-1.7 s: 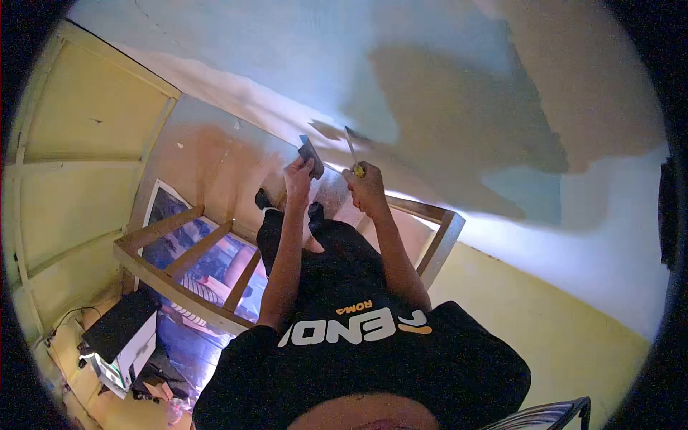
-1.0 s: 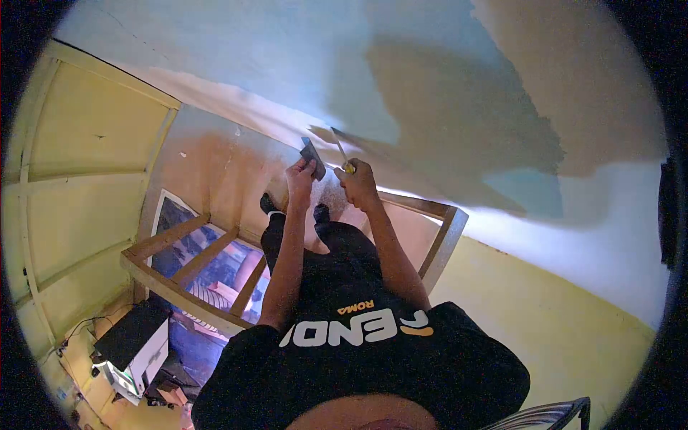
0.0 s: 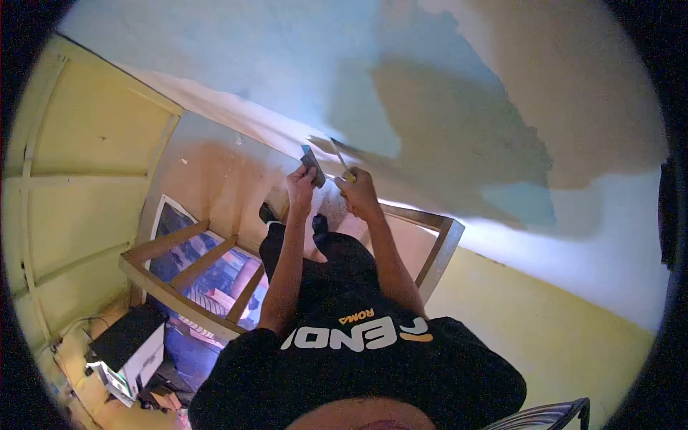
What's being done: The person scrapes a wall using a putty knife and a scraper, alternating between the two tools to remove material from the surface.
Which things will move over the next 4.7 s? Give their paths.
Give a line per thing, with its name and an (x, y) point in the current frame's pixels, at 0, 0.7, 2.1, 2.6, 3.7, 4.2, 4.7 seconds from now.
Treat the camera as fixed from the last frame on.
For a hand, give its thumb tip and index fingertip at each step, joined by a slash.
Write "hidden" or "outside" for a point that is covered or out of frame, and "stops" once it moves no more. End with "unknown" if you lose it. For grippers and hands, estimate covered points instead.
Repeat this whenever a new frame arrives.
blue rectangular scraper: (313, 166) (319, 165) (347, 179) (304, 164) (298, 171) stops
yellow-handled putty knife: (344, 166) (395, 218) (399, 219) (385, 219) (351, 163) stops
left hand: (315, 166)/(321, 165) (334, 170)/(334, 166) (353, 195)/(355, 180) (314, 177)/(314, 177) (302, 177)/(305, 179) stops
right hand: (334, 176)/(342, 181) (388, 229)/(392, 234) (395, 227)/(396, 216) (381, 230)/(385, 216) (347, 173)/(349, 162) stops

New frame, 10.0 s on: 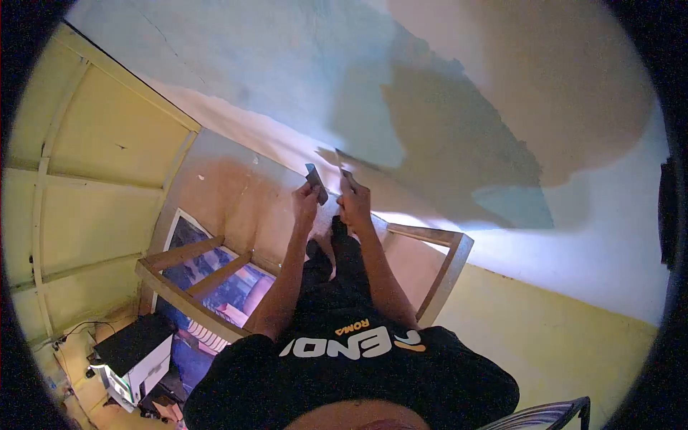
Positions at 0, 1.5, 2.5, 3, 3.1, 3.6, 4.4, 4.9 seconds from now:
blue rectangular scraper: (316, 183) (343, 155) (336, 198) (335, 197) (337, 198) (336, 200) (339, 206) (342, 208)
yellow-handled putty knife: (345, 174) (402, 268) (399, 201) (396, 202) (393, 199) (396, 203) stops
left hand: (318, 186)/(323, 185) (364, 174)/(353, 152) (339, 205)/(337, 215) (340, 206)/(338, 208) (339, 206)/(336, 214) (338, 210)/(338, 211) (342, 214)/(341, 219) (344, 217)/(346, 218)
right hand: (342, 178)/(341, 173) (391, 271)/(400, 253) (397, 212)/(396, 199) stops

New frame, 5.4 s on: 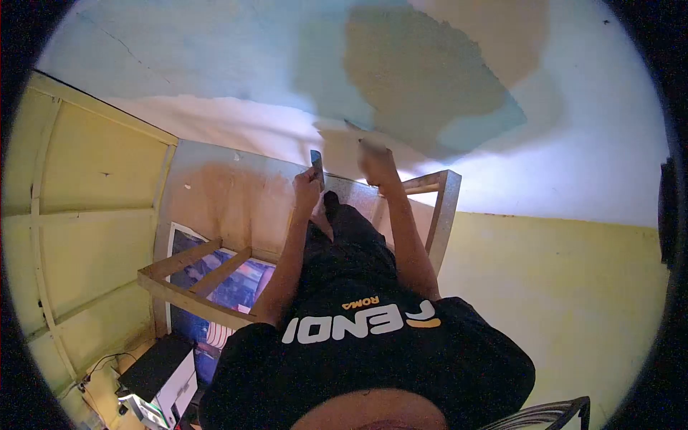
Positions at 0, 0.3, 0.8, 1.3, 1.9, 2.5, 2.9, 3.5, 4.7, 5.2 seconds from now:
blue rectangular scraper: (317, 167) (312, 170) (311, 175) (301, 172) (307, 124) (324, 136) (305, 116) (268, 110) (265, 123) (259, 109)
yellow-handled putty knife: (363, 144) (364, 140) (359, 134) (359, 138) (373, 185) (404, 206) (384, 205) (385, 171) (316, 131) (317, 134)
left hand: (319, 178)/(324, 177) (314, 179)/(319, 177) (313, 179)/(317, 180) (304, 178)/(307, 179) (319, 134)/(319, 126) (320, 134)/(320, 132) (313, 119)/(316, 125) (280, 115)/(284, 119) (267, 125)/(270, 122) (275, 106)/(276, 111)
right hand: (362, 151)/(358, 144) (364, 149)/(362, 152) (359, 138)/(359, 147) (358, 140)/(361, 153) (373, 187)/(373, 192) (399, 212)/(401, 211) (381, 214)/(382, 213) (386, 176)/(381, 179) (320, 137)/(320, 144) (315, 138)/(316, 144)

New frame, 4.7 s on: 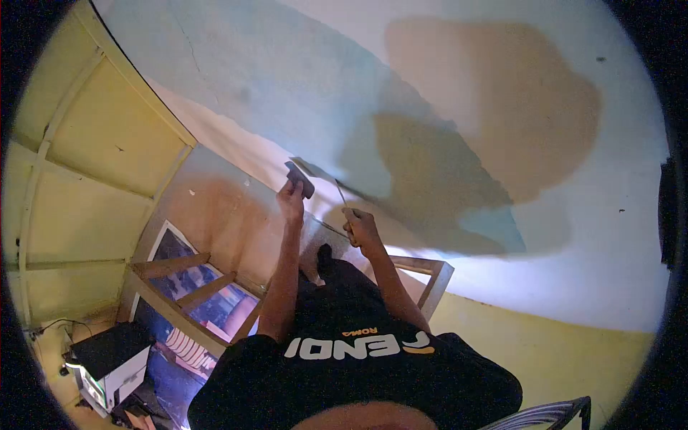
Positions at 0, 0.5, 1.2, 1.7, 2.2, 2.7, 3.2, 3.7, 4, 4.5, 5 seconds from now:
blue rectangular scraper: (300, 180) (299, 166) (296, 200) (302, 213) (301, 217) (300, 217) (297, 221) (295, 224) (296, 226) (298, 228) (291, 228)
left hand: (301, 183)/(304, 180) (316, 170)/(315, 174) (299, 203)/(298, 196) (300, 218)/(301, 210) (298, 220)/(300, 214) (297, 221)/(298, 214) (294, 225)/(295, 218) (292, 228)/(293, 220) (293, 230)/(294, 221) (294, 232)/(296, 223) (289, 234)/(289, 223)
right hand: (348, 212)/(344, 216) (345, 214)/(342, 217) (340, 208)/(338, 217) (345, 209)/(341, 214) (345, 210)/(342, 214) (339, 214)/(337, 211) (337, 208)/(333, 215) (338, 208)/(332, 213) (340, 211)/(336, 214) (336, 207)/(332, 212) (336, 202)/(335, 213)

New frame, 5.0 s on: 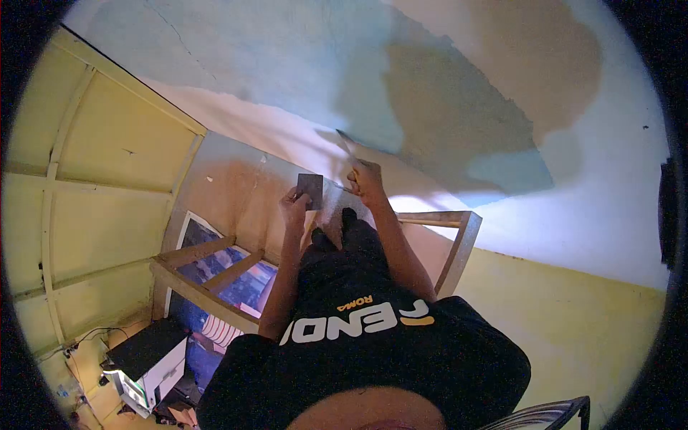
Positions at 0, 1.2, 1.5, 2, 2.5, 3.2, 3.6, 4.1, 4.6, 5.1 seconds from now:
blue rectangular scraper: (310, 191) (313, 185) (310, 162) (315, 153) (316, 157) (314, 161) (310, 160) stops
yellow-handled putty knife: (353, 158) (351, 159) (352, 160) (355, 161) (359, 164) (363, 184) (373, 154) (365, 150) (351, 149) (348, 150)
left hand: (307, 197)/(307, 187) (313, 191)/(313, 180) (317, 173)/(315, 164) (323, 161)/(321, 155) (324, 164)/(322, 158) (322, 169)/(320, 163) (318, 167)/(317, 162) stops
right hand: (351, 157)/(352, 169) (350, 160)/(349, 170) (352, 160)/(352, 173) (355, 162)/(354, 172) (359, 165)/(358, 175) (366, 194)/(372, 195) (368, 170)/(377, 167) (363, 158)/(363, 159) (349, 157)/(352, 158) (348, 157)/(350, 151)

